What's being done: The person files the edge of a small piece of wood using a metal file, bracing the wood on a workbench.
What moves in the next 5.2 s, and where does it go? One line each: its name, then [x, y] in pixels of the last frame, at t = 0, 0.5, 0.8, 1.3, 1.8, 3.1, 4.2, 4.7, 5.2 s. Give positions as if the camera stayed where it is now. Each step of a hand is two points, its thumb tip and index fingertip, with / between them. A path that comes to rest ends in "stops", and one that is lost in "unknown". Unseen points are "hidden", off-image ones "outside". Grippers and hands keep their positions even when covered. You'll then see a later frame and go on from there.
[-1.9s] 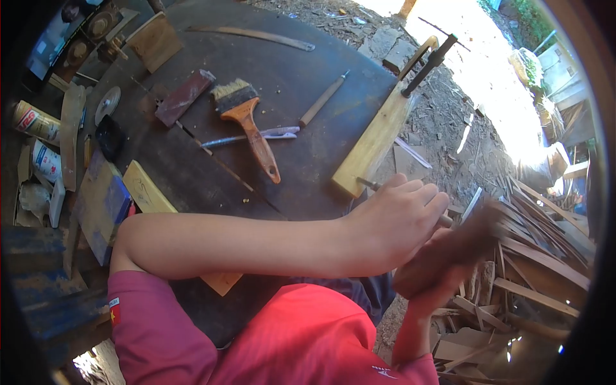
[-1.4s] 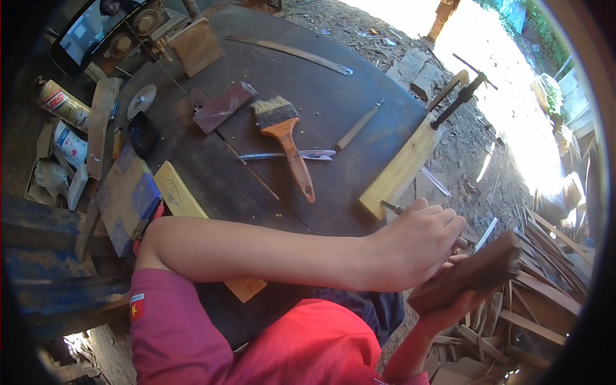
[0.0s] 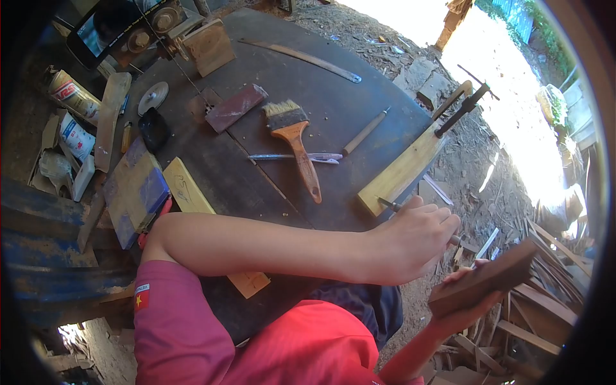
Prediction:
dark wooden block: [484, 279] [487, 280] [468, 273] [452, 269] [452, 270] [436, 269] [454, 133] [344, 59] [344, 57]
wood-handled chisel: [419, 220] [416, 218] [411, 214] [407, 210] [406, 218] [400, 183] [333, 105] stops
left hand: [443, 248]/[446, 239] [441, 246]/[444, 237] [437, 242]/[441, 233] [432, 250]/[443, 232] [441, 264]/[434, 250] [433, 231]/[422, 217] [431, 226]/[431, 185] [426, 227]/[434, 184] [423, 227]/[436, 187]
right hand: [499, 294]/[493, 257] [500, 293]/[494, 259] [487, 289]/[486, 254] [467, 280]/[481, 255] [466, 279]/[481, 259] [447, 274]/[464, 247] [450, 164]/[477, 123] [352, 72]/[340, 38] [346, 64]/[343, 37]

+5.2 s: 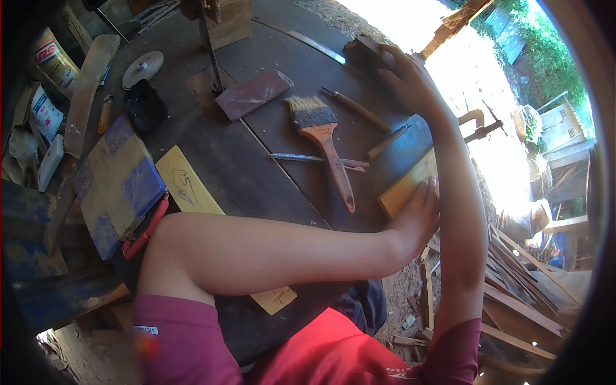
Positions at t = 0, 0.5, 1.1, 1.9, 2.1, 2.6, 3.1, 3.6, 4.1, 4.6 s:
dark wooden block: [375, 64] [368, 59] [371, 60] [385, 74] stops
long flat metal file blade: [300, 37] [300, 37] [300, 37] [300, 37] [300, 37] [313, 38] [395, 50] [507, 156] [444, 175] [356, 158]
left hand: [426, 236]/[441, 200] [425, 242]/[431, 204] [425, 230]/[438, 206] [419, 230]/[434, 212] [418, 230]/[431, 212] [415, 231]/[434, 211] [427, 223]/[441, 198] [441, 201]/[454, 177] [422, 102]/[424, 99] [420, 64]/[419, 72]
right hand: [377, 71]/[378, 43] [370, 79]/[372, 74] [373, 73]/[362, 55] [368, 73]/[365, 72] [368, 75]/[365, 77] [371, 68]/[375, 65] [442, 80]/[421, 78] [492, 220]/[482, 210] [432, 243]/[415, 246] [403, 250]/[391, 255]

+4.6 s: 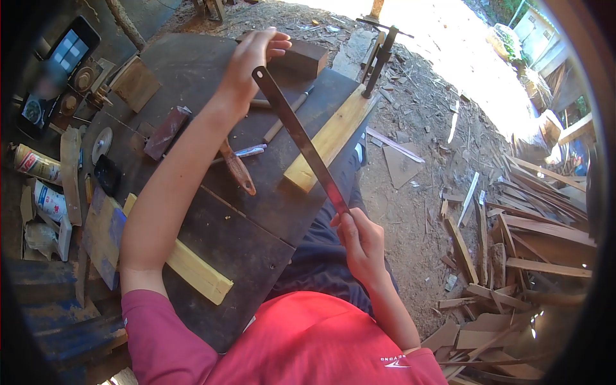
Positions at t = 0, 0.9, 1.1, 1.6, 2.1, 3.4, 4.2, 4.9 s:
long flat metal file blade: [302, 141] [378, 138] [381, 144] [380, 139] [341, 125] [316, 134] [330, 141] [294, 116]
left hand: [269, 31]/[285, 37] [348, 175]/[302, 153] [352, 174]/[311, 160] [341, 132]/[324, 133] [327, 143]/[348, 118] [336, 144]/[351, 117] stops
right hand: [345, 216]/[337, 225] [383, 224]/[368, 233] [384, 229]/[368, 239] [371, 217]/[355, 219] [352, 204]/[339, 214] [354, 212]/[350, 222] [358, 214]/[355, 225] [351, 196]/[351, 205]

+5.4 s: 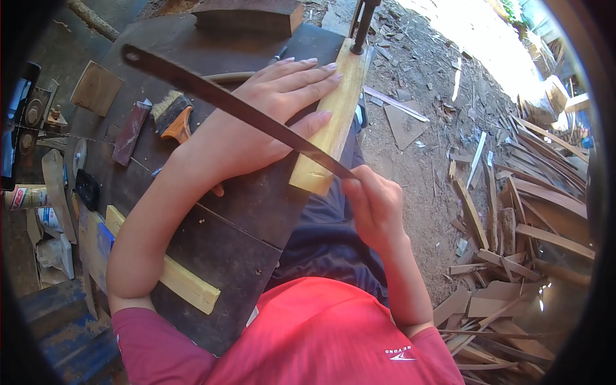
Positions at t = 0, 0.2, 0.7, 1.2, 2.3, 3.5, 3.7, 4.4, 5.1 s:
long flat metal file blade: [241, 109] [292, 140] [308, 152] [301, 149] [283, 148] [254, 130] [335, 168] [294, 155] [223, 124]
right hand: [344, 181]/[349, 187] [358, 192]/[361, 195] [370, 196]/[374, 198] [369, 195]/[375, 199] [364, 192]/[374, 199] [350, 184]/[364, 192] [379, 194]/[382, 202] [363, 193]/[375, 200] [366, 148]/[342, 183]

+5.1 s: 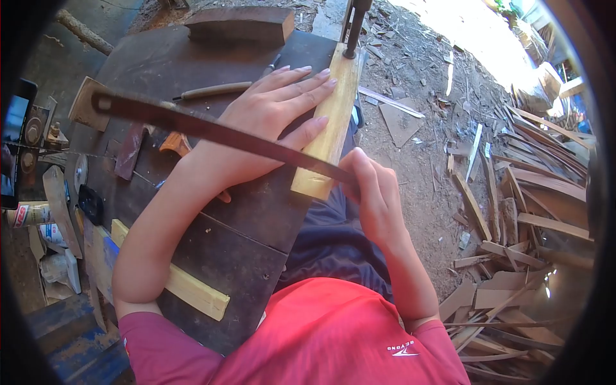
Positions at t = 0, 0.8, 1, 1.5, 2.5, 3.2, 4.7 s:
long flat metal file blade: [223, 135] [263, 139] [239, 134] [266, 145] [321, 149] [247, 117] [232, 143]
right hand: [363, 150]/[341, 185] [367, 166]/[362, 195] [336, 176]/[358, 189] [348, 181]/[366, 192] [364, 190]/[376, 203] [337, 175]/[350, 195] [351, 192]/[344, 201]

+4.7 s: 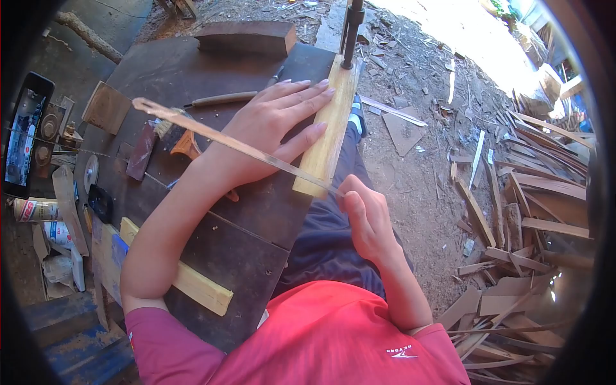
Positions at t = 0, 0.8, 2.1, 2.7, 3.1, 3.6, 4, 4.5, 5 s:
long flat metal file blade: [239, 146] [266, 151] [267, 152] [277, 162] [283, 168] [280, 167] [276, 176] [283, 167] [275, 156]

